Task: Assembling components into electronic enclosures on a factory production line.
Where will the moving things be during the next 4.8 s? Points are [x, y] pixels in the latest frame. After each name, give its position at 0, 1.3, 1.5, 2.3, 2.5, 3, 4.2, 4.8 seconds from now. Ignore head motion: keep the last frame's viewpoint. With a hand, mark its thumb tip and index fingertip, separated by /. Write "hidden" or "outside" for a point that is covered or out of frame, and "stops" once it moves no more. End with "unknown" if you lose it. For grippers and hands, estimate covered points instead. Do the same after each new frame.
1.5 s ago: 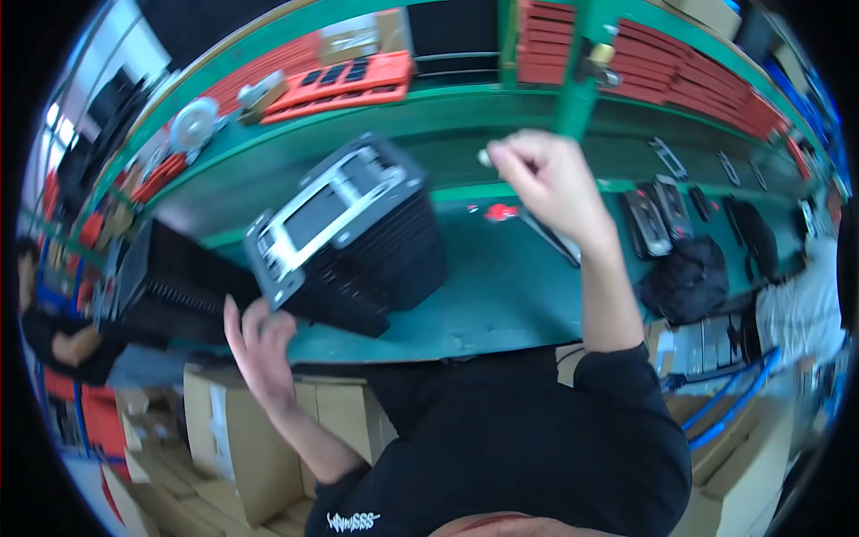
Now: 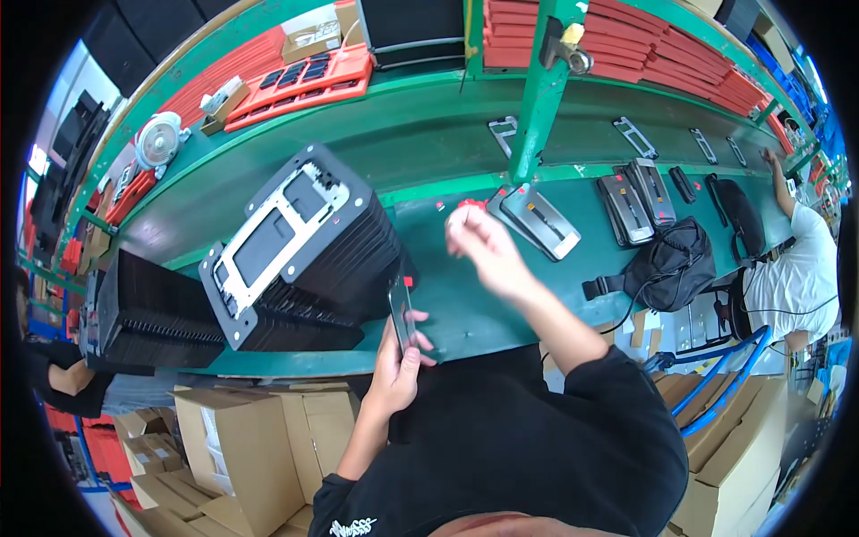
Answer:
black phone screen with silver back: [400, 313] [189, 257] [245, 225] [277, 223] [275, 224] [264, 199] hidden hidden
left hand: [426, 347]/[406, 300] [234, 344]/[190, 241] [269, 262]/[220, 190] [281, 266]/[235, 182] [279, 263]/[231, 177] [270, 236]/[221, 128] [311, 339]/[300, 328] [302, 338]/[296, 327]
right hand: [447, 252]/[445, 257] [413, 225]/[376, 198] [361, 184]/[354, 136] [363, 249]/[332, 179] [361, 249]/[331, 178] [363, 251]/[332, 163] [372, 263]/[347, 147] [313, 218]/[330, 200]

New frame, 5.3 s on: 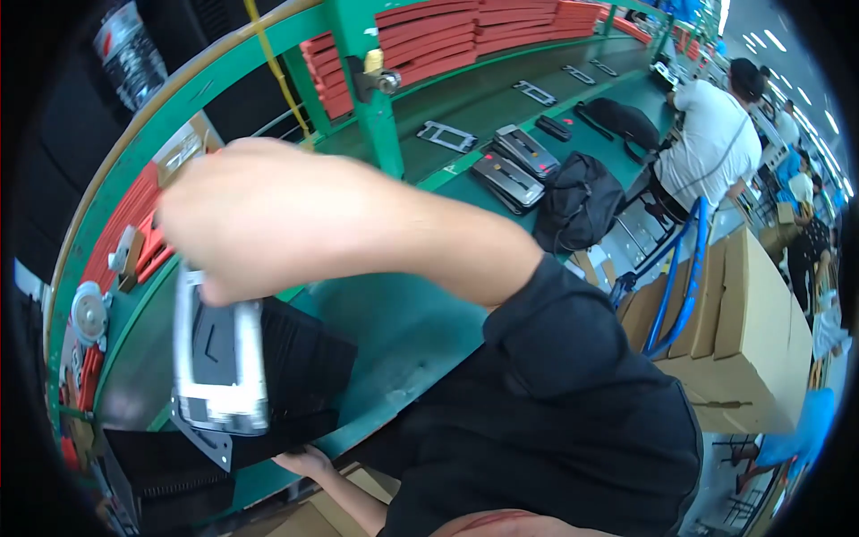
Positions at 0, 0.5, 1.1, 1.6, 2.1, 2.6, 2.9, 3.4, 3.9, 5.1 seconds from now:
black phone screen with silver back: hidden hidden hidden hidden hidden hidden hidden hidden [249, 446] [251, 493]
silver phone mid-frame: [219, 342] [530, 172] [644, 81] hidden hidden hidden hidden hidden hidden hidden
silver phone mid-frame: [285, 226] [285, 226] [285, 226] [285, 226] [285, 226] [283, 244] [267, 217] [275, 239] [170, 394] [178, 428]
left hand: [270, 445]/[265, 430] [260, 456]/[255, 442] [255, 464]/[242, 431] [267, 473]/[254, 467] [281, 469]/[270, 453] [279, 462]/[265, 446] [275, 458]/[261, 440] [274, 458]/[266, 441] [272, 452]/[270, 439] [267, 526]/[238, 472]
right hand: [236, 277]/[246, 254] [547, 165]/[550, 157] [663, 53]/[670, 56] [632, 71]/[633, 69] [395, 269]/[394, 266] [298, 227]/[299, 225] [294, 197]/[295, 192] [343, 219]/[325, 213] [228, 270]/[220, 247] [205, 358]/[181, 310]

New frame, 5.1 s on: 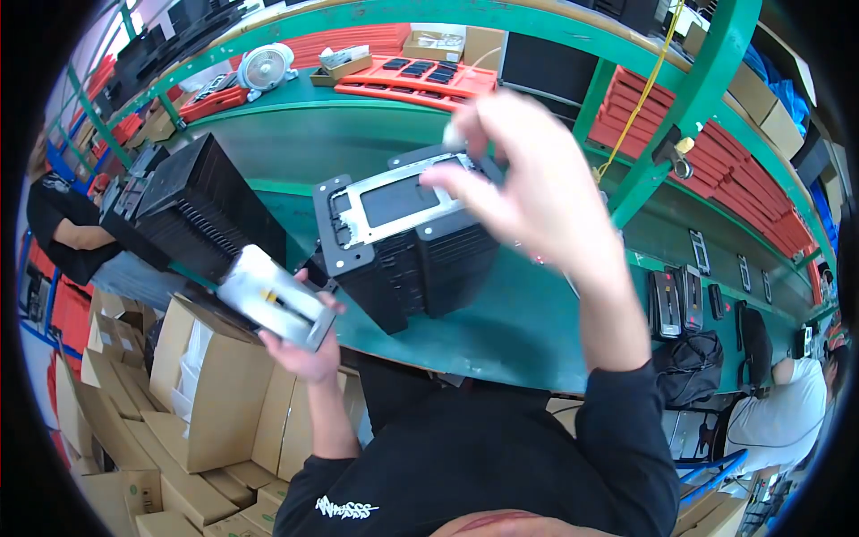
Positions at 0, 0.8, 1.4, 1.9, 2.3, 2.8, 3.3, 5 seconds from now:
black phone screen with silver back: [277, 298] [416, 173] [441, 178] [434, 188] [438, 186] [430, 194] [421, 181] hidden
silver phone mid-frame: [400, 200] [461, 195] hidden hidden hidden hidden hidden hidden
silver phone mid-frame: [640, 236] [640, 236] [640, 236] [640, 236] [640, 236] [640, 236] [640, 236] [528, 138]
black plastic fixture tray: [400, 209] [400, 209] [400, 209] [400, 209] [400, 209] [425, 202] [417, 190] [318, 269]
thin metal pick on yellow cord: hidden hidden hidden hidden hidden hidden [422, 226] [580, 244]
left hand: [255, 331]/[286, 275] [401, 217]/[359, 122] [424, 215]/[410, 120] [417, 225]/[401, 135] [365, 235]/[367, 163] [362, 254]/[363, 183] [372, 251]/[364, 169] [333, 286]/[313, 256]
right hand: [435, 186]/[463, 138] [579, 186]/[567, 159] [501, 240]/[497, 175] [493, 245]/[487, 186] [498, 233]/[496, 186] [631, 192]/[597, 181] [528, 242]/[478, 237] [535, 147]/[542, 161]

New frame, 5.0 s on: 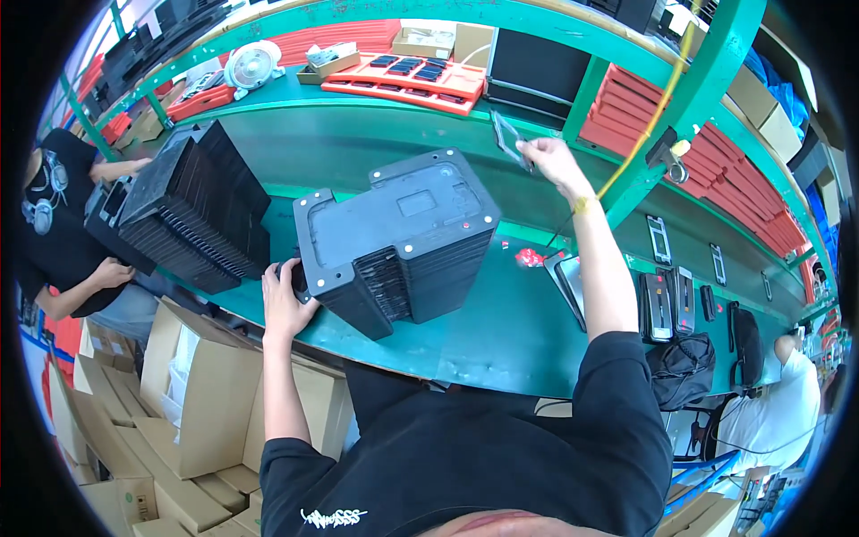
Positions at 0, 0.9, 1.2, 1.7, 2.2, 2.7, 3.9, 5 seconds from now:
black phone screen with silver back: hidden [317, 270] [319, 269] [299, 276] hidden hidden hidden hidden
black phone screen with silver back: [572, 287] [572, 287] [572, 287] [582, 286] [488, 328] [480, 348] [365, 195] [397, 210]
silver phone mid-frame: [510, 140] [383, 218] [386, 215] [416, 210] [416, 210] [416, 210] [416, 210] hidden
left hand: [316, 294]/[295, 264] [321, 299]/[296, 278] [323, 299]/[301, 271] [337, 354]/[344, 352] [505, 377]/[503, 319] [487, 386]/[467, 321] [359, 248]/[316, 158] [392, 243]/[369, 154]
right hand: [518, 148]/[526, 162] [422, 197]/[454, 176] [429, 174]/[472, 159] [573, 298]/[579, 285] [504, 349]/[508, 334] [499, 336]/[493, 334] [511, 223]/[506, 179] [471, 257]/[464, 203]

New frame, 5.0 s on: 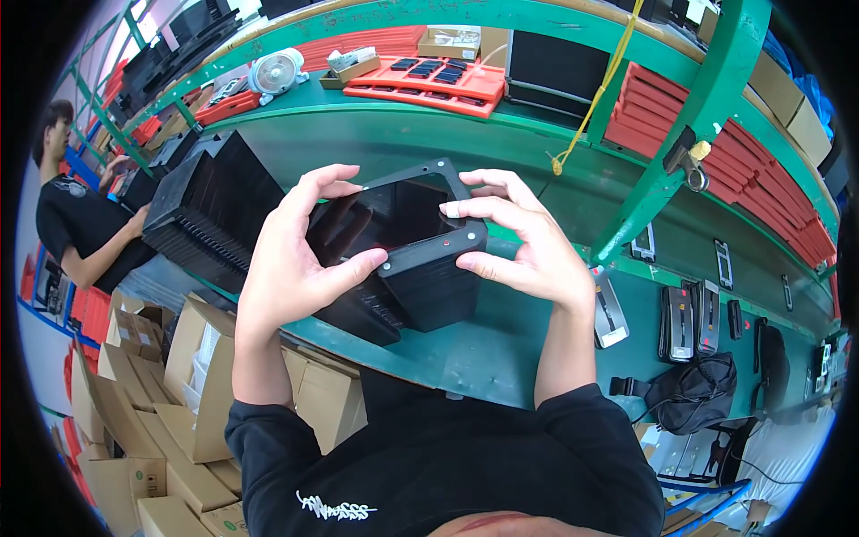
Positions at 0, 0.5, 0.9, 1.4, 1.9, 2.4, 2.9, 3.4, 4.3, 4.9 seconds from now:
black phone screen with silver back: [383, 224] [392, 220] [390, 223] [339, 239] [314, 202] hidden hidden hidden [289, 271] [289, 271]
silver phone mid-frame: [643, 239] [643, 239] [643, 239] [643, 239] [643, 239] [643, 239] [603, 203] [603, 200] [533, 164] [368, 239]
black plastic fixture tray: [400, 239] [400, 239] [386, 232] [379, 234] [330, 196] hidden hidden hidden [331, 259] [295, 284]
thin metal pick on yellow cord: [546, 188] [546, 188] [607, 176] [381, 285] [534, 225] [579, 226] stops
left hand: [377, 257]/[352, 170] [319, 268]/[328, 216] [315, 276]/[335, 220] [346, 315]/[342, 215] [296, 231]/[302, 214] [319, 298]/[299, 276] [333, 306]/[300, 277] [322, 296]/[299, 272] [342, 285]/[314, 253] [312, 293]/[302, 229]
right hand: [461, 272]/[453, 215] [473, 259]/[469, 201] [610, 158]/[607, 160] [427, 348]/[432, 336] [614, 189]/[560, 195] [539, 237]/[529, 243] [568, 209]/[585, 194] [573, 208]/[588, 200] [545, 177]/[549, 187] [412, 218]/[437, 208]

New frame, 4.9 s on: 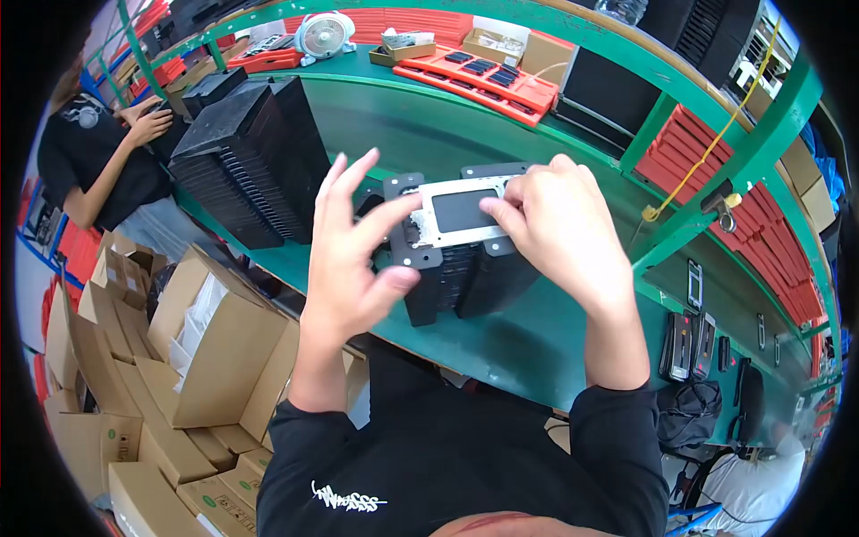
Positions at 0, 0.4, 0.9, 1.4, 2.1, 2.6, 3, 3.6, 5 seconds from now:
black phone screen with silver back: [616, 314] [616, 314] [553, 339] [524, 346] [511, 348] [508, 348] [505, 339] [513, 293] [474, 206]
left hand: [403, 254]/[394, 186] [299, 404]/[385, 373] [528, 372]/[535, 331] [522, 386]/[529, 325] [509, 384]/[515, 324] [513, 393]/[521, 336] [507, 374]/[512, 324] [451, 338]/[513, 299] [466, 238]/[471, 139]
right hand: [503, 201]/[523, 197] [636, 291]/[640, 283] [570, 371]/[576, 359] [552, 341]/[548, 339] [538, 347]/[533, 343] [529, 353]/[533, 337] [563, 298]/[564, 302] [525, 371]/[497, 345] [538, 215]/[539, 159]

